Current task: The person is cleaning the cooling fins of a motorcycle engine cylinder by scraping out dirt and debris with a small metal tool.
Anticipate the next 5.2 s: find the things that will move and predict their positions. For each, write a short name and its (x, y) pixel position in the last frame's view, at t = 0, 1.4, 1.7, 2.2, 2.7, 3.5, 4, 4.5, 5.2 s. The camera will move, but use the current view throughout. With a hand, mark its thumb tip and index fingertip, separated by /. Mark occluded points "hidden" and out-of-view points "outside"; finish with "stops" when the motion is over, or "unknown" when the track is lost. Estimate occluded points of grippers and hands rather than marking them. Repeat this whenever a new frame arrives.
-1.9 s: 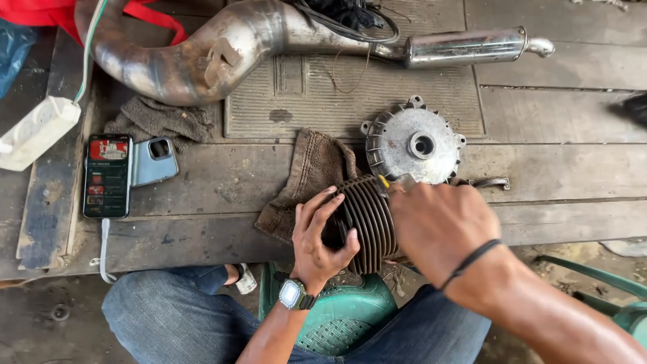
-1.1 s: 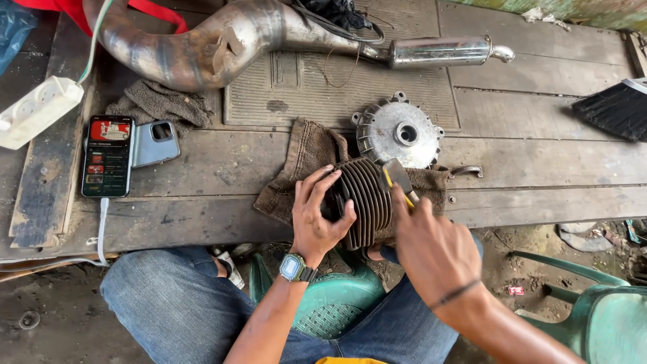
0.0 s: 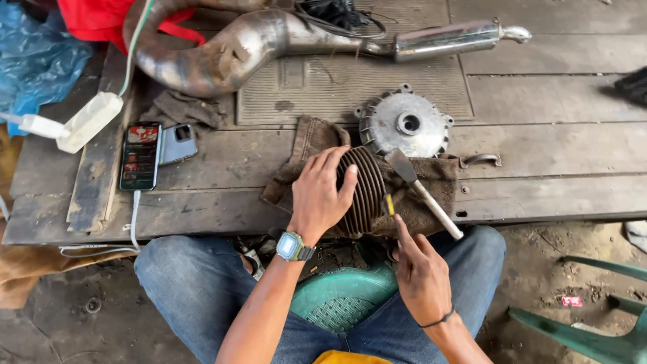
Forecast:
small yellow-handled wire brush: (390, 206) (384, 203) (371, 172) (378, 193) (396, 178) (379, 167) (374, 173) (372, 174) (362, 195)
left hand: (354, 166)/(348, 146) (354, 164)/(346, 146) (355, 164)/(349, 145) (356, 168)/(354, 148) (356, 174)/(361, 153) (379, 229)/(330, 176) (374, 229)/(328, 176) (372, 234)/(326, 177) (370, 235)/(326, 178)
right hand: (405, 250)/(400, 218) (392, 237)/(393, 210) (386, 213)/(377, 180) (390, 233)/(381, 202) (415, 194)/(400, 166) (391, 175)/(397, 171) (390, 184)/(392, 179) (390, 186)/(389, 180) (377, 196)/(379, 193)

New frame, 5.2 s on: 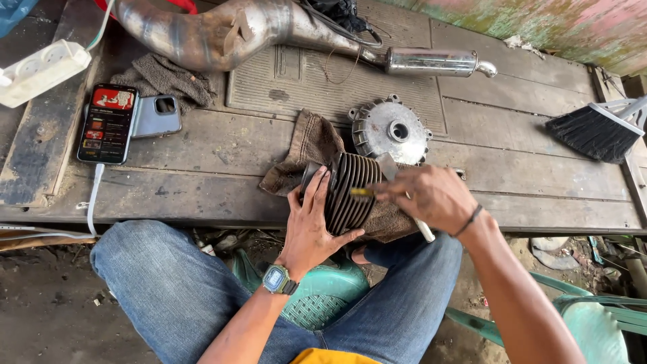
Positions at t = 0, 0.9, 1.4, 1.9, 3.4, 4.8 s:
small yellow-handled wire brush: (362, 192) (358, 199) (349, 204) (348, 189) (369, 200) (357, 233)
left hand: (366, 231)/(330, 171) (361, 233)/(331, 171) (360, 232)/(331, 173) (362, 231)/(330, 172) (359, 231)/(333, 184) (352, 235)/(342, 184)
right hand: (379, 194)/(378, 191) (377, 207)/(374, 205) (371, 212)/(366, 203) (368, 194)/(364, 187) (365, 233)/(378, 206) (369, 257)/(363, 235)

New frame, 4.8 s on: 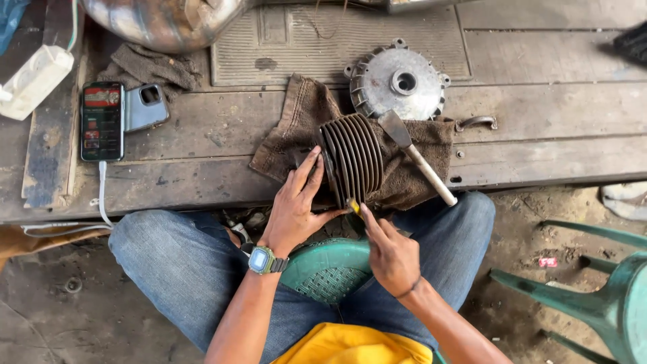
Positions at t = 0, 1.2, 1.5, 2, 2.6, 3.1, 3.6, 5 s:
small yellow-handled wire brush: (356, 206) (351, 206) (384, 202) (372, 193) (358, 208) (359, 204) (355, 182) (354, 216)
left hand: (348, 210)/(327, 156) (314, 169)/(301, 145) (311, 168)/(300, 144) (316, 170)/(303, 148) stops
right hand: (371, 230)/(361, 208) (397, 219)/(363, 209) (427, 219)/(395, 204) (377, 232)/(382, 197) (356, 245)/(364, 214) (355, 237)/(361, 206) (354, 219)/(360, 184) (355, 251)/(364, 221)

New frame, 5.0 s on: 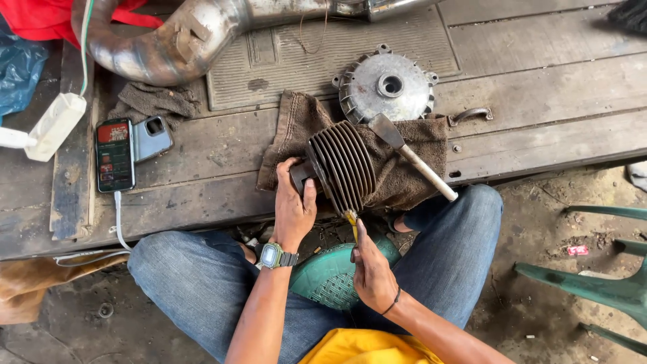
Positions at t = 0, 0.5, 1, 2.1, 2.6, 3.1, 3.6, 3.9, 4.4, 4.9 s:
small yellow-handled wire brush: (353, 221) (349, 208) (349, 197) (351, 198) (353, 209) (356, 222) (349, 204) (355, 221) (354, 214) (355, 195)
right hand: (358, 256)/(362, 225) (354, 239)/(357, 205) (350, 229)/(357, 195) (356, 224)/(357, 194) (353, 234)/(359, 202) (357, 250)/(362, 216) (350, 234)/(354, 198) (356, 247)/(360, 214) (357, 239)/(358, 206) (361, 226)/(360, 193)

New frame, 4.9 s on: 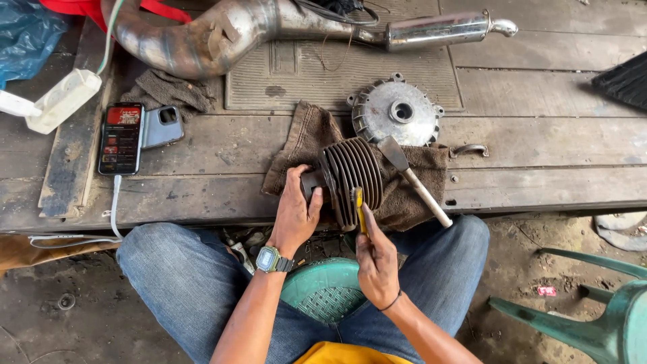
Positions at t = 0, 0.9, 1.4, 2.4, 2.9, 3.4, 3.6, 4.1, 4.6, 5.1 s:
dark finned engine cylinder: (349, 181) (349, 181) (349, 179) (346, 178) (345, 179) (340, 179) (340, 179) (334, 183) stops
small yellow-handled wire brush: (360, 208) (367, 229) (368, 217) (359, 171) (351, 153) (335, 145) (333, 147) (323, 144) (325, 147) (332, 155)
left hand: (319, 189)/(308, 167) (318, 189)/(307, 166) (319, 188)/(307, 166) (317, 172)/(317, 159) (317, 172)/(318, 159) (318, 172)/(315, 158) (318, 171)/(315, 158) (315, 171)/(314, 162) stops
right hand: (363, 239)/(366, 207) (373, 253)/(364, 245) (376, 240)/(367, 241) (384, 231)/(369, 177) (380, 193)/(365, 159) (378, 182)/(350, 146) (377, 180)/(348, 149) (355, 171)/(344, 163) (345, 183)/(337, 164) (363, 187)/(350, 174)

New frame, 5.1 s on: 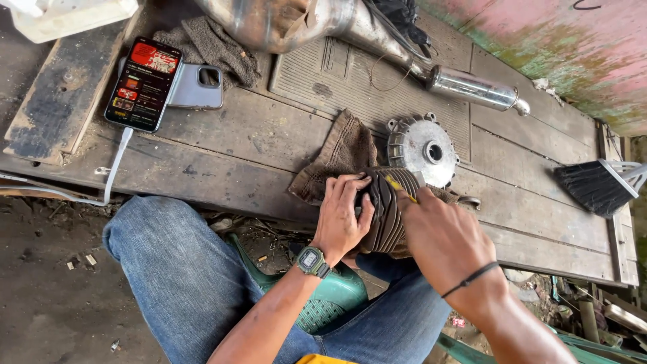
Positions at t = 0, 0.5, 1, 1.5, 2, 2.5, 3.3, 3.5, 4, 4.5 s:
dark finned engine cylinder: (382, 210) (384, 213) (385, 213) (392, 208) (387, 209) (391, 208) stops
small yellow-handled wire brush: (397, 187) (394, 183) (400, 184) (404, 205) (401, 186) (403, 213) (385, 241) (394, 209) (385, 247) (377, 246)
right hand: (428, 230)/(407, 210) (413, 234)/(396, 202) (413, 220)/(405, 188) (421, 256)/(408, 209) (420, 231)/(401, 201) (425, 268)/(409, 221) (385, 285)/(383, 248) (393, 246)/(390, 218) (377, 274)/(375, 258) (369, 270)/(359, 264)

